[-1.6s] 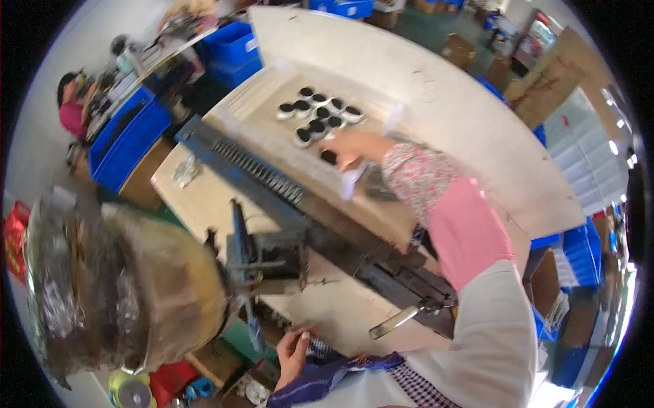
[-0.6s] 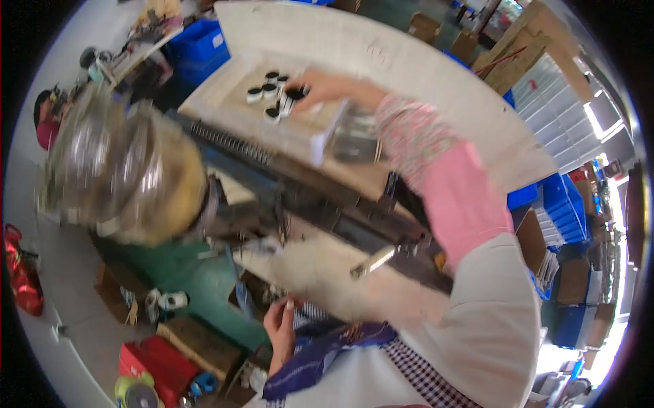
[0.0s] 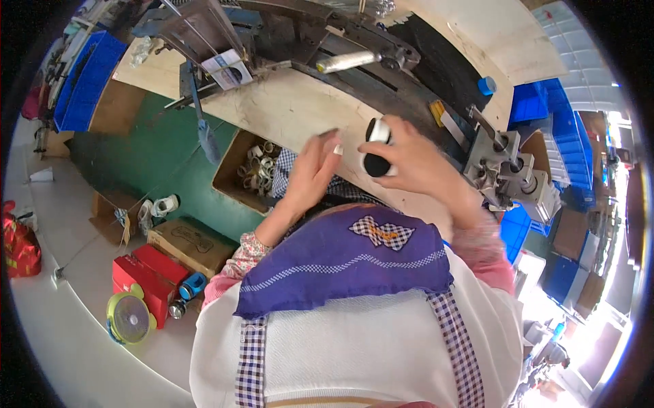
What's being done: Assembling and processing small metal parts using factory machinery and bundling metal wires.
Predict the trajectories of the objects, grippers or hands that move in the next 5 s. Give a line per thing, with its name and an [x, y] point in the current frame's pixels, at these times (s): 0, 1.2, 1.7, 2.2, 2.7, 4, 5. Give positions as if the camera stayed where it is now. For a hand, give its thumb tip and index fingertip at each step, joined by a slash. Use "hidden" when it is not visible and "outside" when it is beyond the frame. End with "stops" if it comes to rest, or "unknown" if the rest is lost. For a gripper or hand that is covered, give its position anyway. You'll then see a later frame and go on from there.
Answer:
black bristle bundle in white paper wrap: [378, 131] [266, 121] [235, 113] [253, 101] [233, 142] [246, 145] [202, 100]
black bristle bundle in white paper wrap: [379, 165] hidden hidden [390, 158] stops
plastic card with black stripe: [227, 69] [227, 69] [227, 69] [227, 69] [222, 76] [266, 115] hidden
left hand: [336, 149]/[338, 135] [269, 141]/[248, 117] [240, 129]/[222, 110] [236, 116]/[231, 101] [223, 148]/[227, 146] [233, 156]/[241, 151] [184, 120]/[190, 101]
right hand: [382, 181]/[366, 151] [283, 133]/[267, 108] [252, 117]/[233, 102] [254, 123]/[239, 79] [242, 81]/[225, 58] [286, 126]/[272, 110] [258, 115]/[241, 111]

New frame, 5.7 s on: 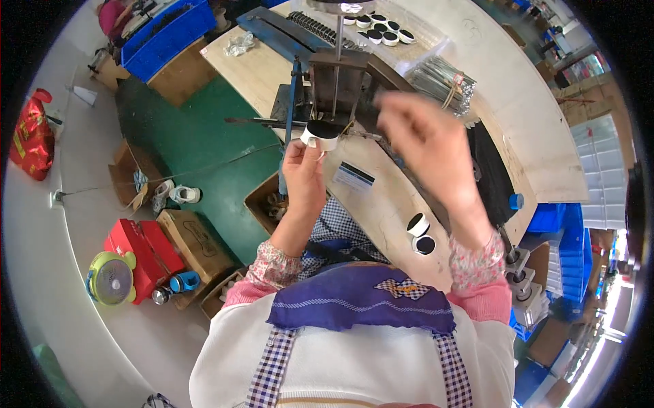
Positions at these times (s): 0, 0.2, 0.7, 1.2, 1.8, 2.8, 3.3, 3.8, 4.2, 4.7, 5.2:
black bristle bundle in white paper wrap: [322, 135] [325, 130] [327, 129] [332, 112] [333, 116] [325, 120] [326, 119] [324, 120] [324, 120] [324, 120] [306, 128]
metal press rod with wrapped weight: [339, 26] [348, 17] outside [347, 7] outside stops
left hand: [311, 142]/[311, 143] [318, 133]/[316, 136] [320, 132]/[319, 138] [332, 115]/[330, 119] [332, 117]/[328, 123] [331, 124]/[327, 132] [333, 124]/[330, 130] [326, 123]/[322, 127] [326, 124]/[322, 126] [334, 131]/[322, 128] [296, 136]/[297, 133]
right hand: [387, 118]/[385, 103] [345, 43]/[343, 39] [330, 8]/[327, 18] outside [395, 17]/[376, 12] [345, 124]/[338, 136] [342, 129]/[339, 131] [350, 126]/[348, 133] [343, 127]/[339, 131] [339, 133]/[339, 132] [332, 132]/[327, 131]

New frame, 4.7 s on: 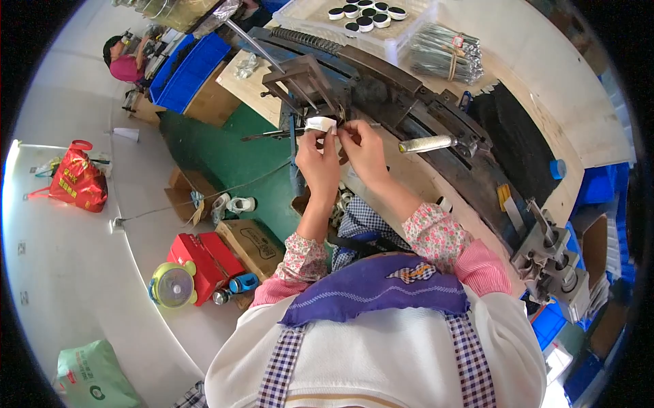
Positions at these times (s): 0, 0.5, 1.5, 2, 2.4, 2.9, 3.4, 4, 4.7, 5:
black bristle bundle in white paper wrap: [321, 124] [300, 137] hidden hidden hidden hidden hidden hidden hidden hidden
black bristle bundle in white paper wrap: hidden hidden [437, 209] [393, 200] [364, 180] [328, 162] [329, 168] [304, 129] [297, 119] [312, 108]
metal press rod with wrapped weight: [233, 26] [233, 26] [233, 26] [233, 26] [233, 26] [233, 26] [233, 26] [236, 1] [240, 25] [234, 29]
left hand: [332, 133]/[321, 133] [294, 147]/[293, 144] [414, 221]/[415, 216] [384, 207]/[393, 185] [364, 193]/[357, 167] [332, 170]/[325, 147] [328, 172]/[333, 172] [294, 134]/[305, 132] [292, 124]/[297, 122] [310, 108]/[315, 112]
right hand: [339, 133]/[341, 131] [333, 134]/[330, 133] [434, 218]/[440, 193] [403, 214]/[399, 184] [375, 190]/[371, 169] [339, 179]/[329, 148] [341, 186]/[330, 146] [265, 33]/[264, 36] outside outside/[198, 5]

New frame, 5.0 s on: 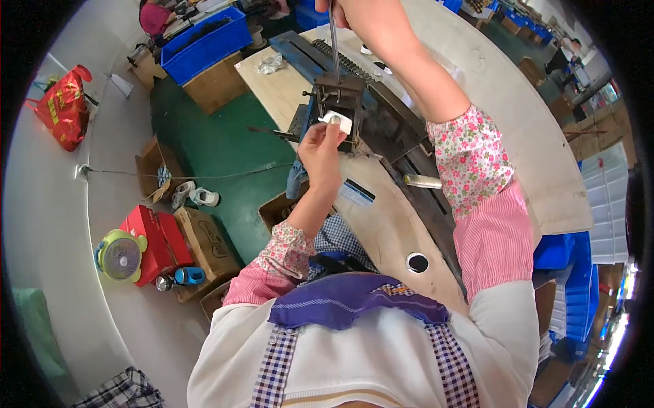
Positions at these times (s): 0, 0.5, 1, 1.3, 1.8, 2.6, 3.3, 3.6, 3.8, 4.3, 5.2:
black bristle bundle in white paper wrap: [337, 121] [341, 126] [337, 130] [332, 131] [288, 222] hidden hidden hidden hidden hidden hidden
plastic card with black stripe: [357, 194] [357, 194] [357, 194] [357, 194] [357, 194] [354, 192] [361, 211] [360, 216] [362, 220] [353, 183] [337, 141]
metal press rod with wrapped weight: [332, 26] [338, 47] stops
left hand: [333, 121]/[336, 126] [338, 125]/[342, 128] [334, 131]/[334, 132] [334, 138]/[328, 133] [286, 231]/[284, 220] [336, 142]/[342, 144] [333, 144]/[335, 147] [336, 140]/[337, 145] [337, 138]/[339, 141] [329, 145]/[332, 149] [339, 142]/[341, 145]
right hand: outside [365, 32]/[352, 27] [453, 168]/[440, 158] [418, 200]/[409, 192] [328, 163]/[321, 155] [360, 204]/[369, 184] [372, 215]/[370, 200] [371, 218]/[366, 198] [370, 217]/[369, 202] [368, 185]/[377, 180] [354, 145]/[352, 139]

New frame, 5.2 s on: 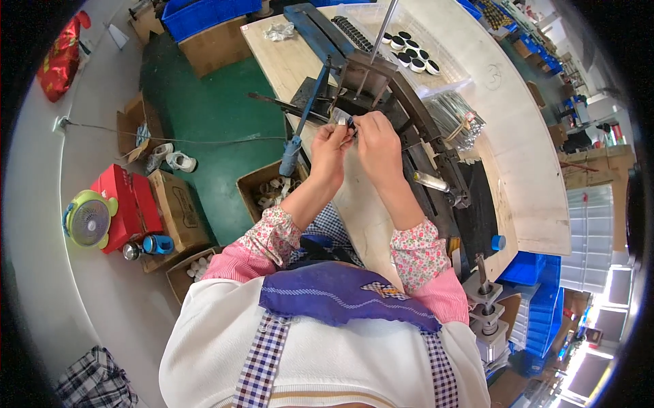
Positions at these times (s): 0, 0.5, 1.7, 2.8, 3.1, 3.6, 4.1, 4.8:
black bristle bundle in white paper wrap: hidden hidden [391, 252] [354, 163] [355, 151] [354, 153] [347, 155] [327, 98]
metal press rod with wrapped weight: [387, 20] [387, 20] [387, 20] [387, 20] [387, 20] [387, 20] [387, 20] outside
left hand: [341, 123]/[343, 127] [339, 121]/[341, 123] [335, 128]/[338, 134] [340, 171]/[342, 142] [342, 161]/[345, 136] [337, 148]/[341, 127] [332, 158]/[331, 158] [312, 98]/[317, 105]
right hand: [359, 129]/[359, 123] [359, 138]/[357, 122] [387, 263]/[396, 240] [352, 178]/[366, 150] [356, 161]/[366, 140] [357, 169]/[369, 127] [345, 179]/[347, 142] [383, 12]/[366, 11]

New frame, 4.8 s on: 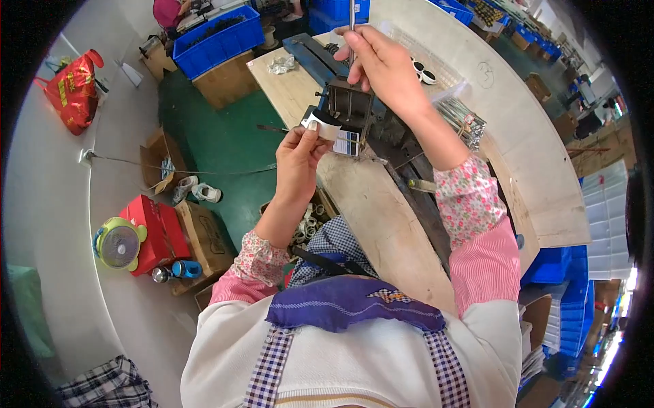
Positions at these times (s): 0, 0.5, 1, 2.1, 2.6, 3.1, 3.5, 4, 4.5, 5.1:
black bristle bundle in white paper wrap: [323, 124] [332, 127] [346, 114] [342, 120] [339, 118] [290, 198] hidden hidden hidden hidden
black bristle bundle in white paper wrap: [390, 75] [390, 75] [390, 75] [390, 75] [390, 75] [390, 75] [390, 75] [390, 75] [384, 77] [414, 52]
metal press rod with wrapped weight: [353, 22] [353, 38] [348, 36] [353, 25] stops
left hand: [309, 125]/[315, 131] [321, 126]/[325, 132] [341, 113]/[345, 119] [339, 119]/[339, 122] [340, 125]/[336, 123] [293, 210]/[287, 208] [290, 227]/[287, 222] [337, 224]/[334, 229] [325, 229]/[326, 236] [353, 190]/[354, 154]
right hand: [351, 38]/[339, 39] outside/[341, 7] outside [419, 141]/[405, 130] [406, 163]/[393, 157] [327, 142]/[320, 137] [335, 127]/[326, 125] [440, 101]/[439, 92] [387, 85]/[375, 68] [403, 75]/[410, 48]

